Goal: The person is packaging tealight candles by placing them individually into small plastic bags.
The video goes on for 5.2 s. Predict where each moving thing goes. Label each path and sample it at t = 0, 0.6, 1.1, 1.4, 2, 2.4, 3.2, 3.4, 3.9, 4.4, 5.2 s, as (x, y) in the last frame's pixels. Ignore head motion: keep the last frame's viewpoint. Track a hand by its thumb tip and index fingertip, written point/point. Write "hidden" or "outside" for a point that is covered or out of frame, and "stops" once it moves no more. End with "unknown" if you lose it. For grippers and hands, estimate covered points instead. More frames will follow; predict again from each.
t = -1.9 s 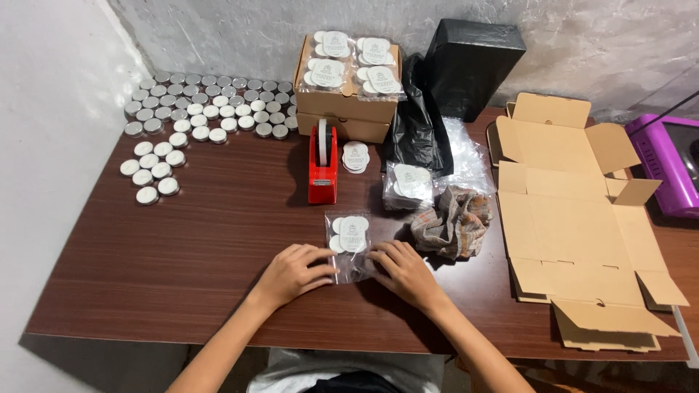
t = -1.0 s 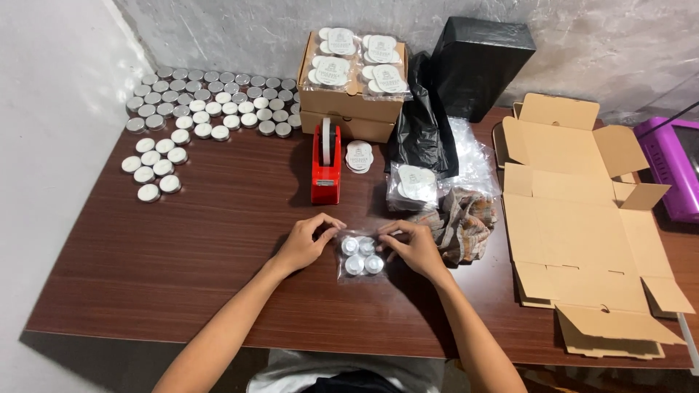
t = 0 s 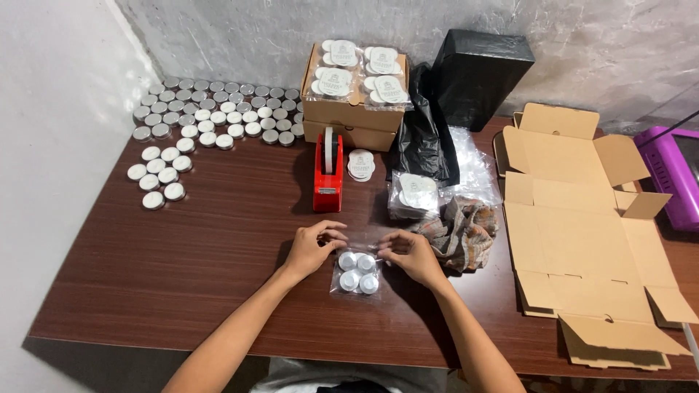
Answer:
clear plastic bag of four tealights with label: (357, 271) (361, 265) (356, 261) (356, 270) (366, 243) stops
left hand: (346, 243)/(346, 227) (347, 241)/(340, 214) (335, 240)/(350, 237) (340, 245)/(345, 242) (352, 259)/(354, 242) (324, 197)/(319, 193) (327, 185)/(326, 186) (328, 180)/(324, 181) (328, 202)/(328, 201) (330, 209)/(330, 202) (327, 216)/(336, 197)
right hand: (378, 255)/(380, 242) (381, 244)/(385, 230) (383, 249)/(380, 245) (360, 296)/(362, 253) (371, 259)/(369, 238) stops

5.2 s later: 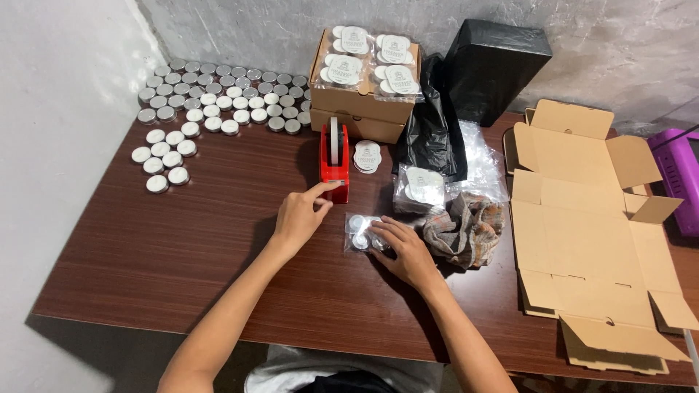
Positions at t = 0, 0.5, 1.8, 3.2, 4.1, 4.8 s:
white tealight candle in metal cup: (229, 127) (229, 127) (229, 127) (229, 127) (237, 134) (287, 166)
left hand: (330, 206)/(340, 186) (362, 238)/(350, 197) (360, 243)/(360, 219) (356, 251)/(356, 231) (240, 146)/(236, 132) (294, 173)/(290, 156)
right hand: (370, 251)/(367, 229) (371, 254)/(379, 215) (373, 250)/(368, 239) (368, 258)/(373, 233) (363, 256)/(360, 235) (459, 239)/(449, 230)

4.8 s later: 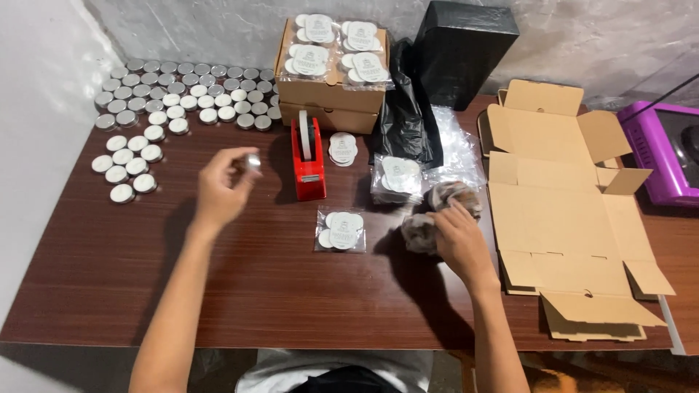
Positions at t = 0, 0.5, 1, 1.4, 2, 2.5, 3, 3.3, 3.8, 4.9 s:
white tealight candle in metal cup: (252, 163) (367, 214) (372, 218) (376, 216) (375, 214) (371, 211) stops
crumpled grey-brown patterned cloth: (442, 216) (399, 235) (398, 237) (402, 236) (402, 234) (401, 233) (399, 233) (399, 233) (399, 234) (398, 239)
left hand: (265, 170)/(258, 152) (378, 221)/(371, 198) (377, 225)/(370, 203) (379, 226)/(374, 205) (379, 228)/(374, 206) (375, 224)/(367, 202) (372, 219)/(366, 198) (374, 219)/(367, 198) (376, 220)/(369, 199) (372, 216)/(360, 200)
right hand: (437, 224)/(427, 216) (383, 212)/(372, 215) (383, 210)/(372, 206) (381, 217)/(376, 216) (380, 216)/(375, 218) (379, 215)/(374, 205) (375, 219)/(372, 198) (375, 216)/(373, 200) (373, 214)/(371, 200) (373, 223)/(369, 221)

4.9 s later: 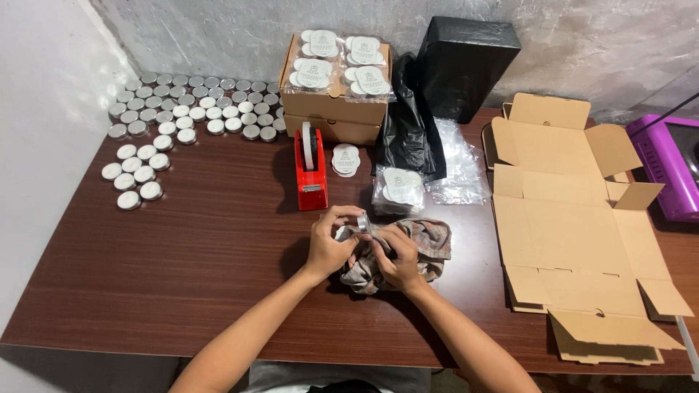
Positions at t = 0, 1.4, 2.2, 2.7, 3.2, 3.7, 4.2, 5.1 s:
white tealight candle in metal cup: (363, 223) (359, 204) (358, 221) (364, 226) (357, 219) (356, 215) (357, 218) (365, 223)
left hand: (369, 230)/(357, 214) (362, 213)/(362, 191) (360, 223)/(362, 205) (366, 226)/(364, 208) (360, 227)/(357, 210) (359, 221)/(360, 204) (361, 224)/(360, 204) (364, 231)/(367, 212)
right hand: (370, 238)/(367, 236) (393, 218)/(388, 206) (359, 230)/(359, 221) (366, 232)/(367, 232) (361, 227)/(366, 215) (366, 226)/(365, 224) (366, 226)/(363, 215) (371, 224)/(366, 224)

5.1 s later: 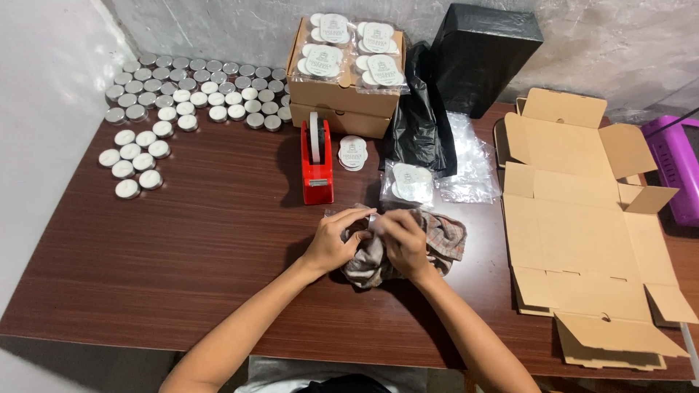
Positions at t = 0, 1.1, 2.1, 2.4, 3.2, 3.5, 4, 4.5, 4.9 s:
white tealight candle in metal cup: (374, 222) (370, 220) (365, 217) (368, 221) (373, 224) (369, 224) (368, 221) (360, 213) (373, 223)
left hand: (372, 229)/(375, 210) (366, 227)/(373, 209) (368, 225)/(369, 204) (371, 229)/(372, 207) (368, 235)/(376, 206) (361, 232)/(375, 202) (372, 232)/(370, 208) (365, 220)/(363, 201) (377, 234)/(373, 212)
right hand: (379, 223)/(374, 222) (377, 223)/(368, 223) (377, 218)/(371, 216) (378, 218)/(375, 212) (381, 223)/(372, 220) (374, 227)/(367, 228) (381, 213)/(376, 203) (368, 227)/(370, 217) (383, 213)/(379, 207)

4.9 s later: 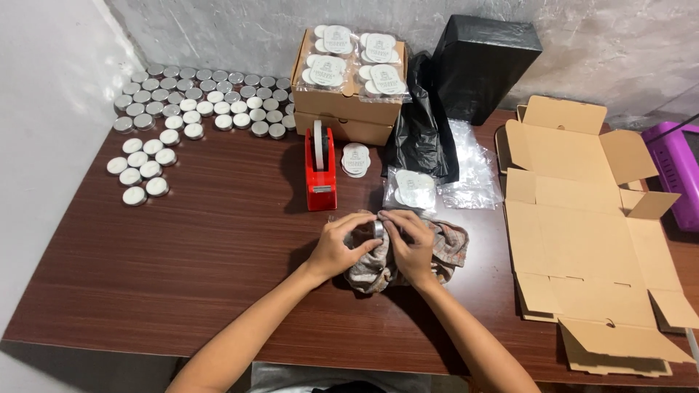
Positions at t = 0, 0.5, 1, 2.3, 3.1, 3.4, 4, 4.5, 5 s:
left hand: (381, 239)/(377, 218) (374, 236)/(374, 218) (374, 235)/(375, 215) (376, 229)/(374, 210) (374, 238)/(374, 208) (365, 236)/(374, 216) (373, 233)/(370, 213) (376, 238)/(375, 209) (375, 231)/(373, 207)
right hand: (386, 219)/(382, 213) (384, 220)/(374, 218) (382, 226)/(375, 218) (380, 225)/(378, 217) (381, 225)/(375, 219) (375, 233)/(373, 226) (376, 230)/(373, 219) (379, 230)/(370, 224) (384, 225)/(378, 203)

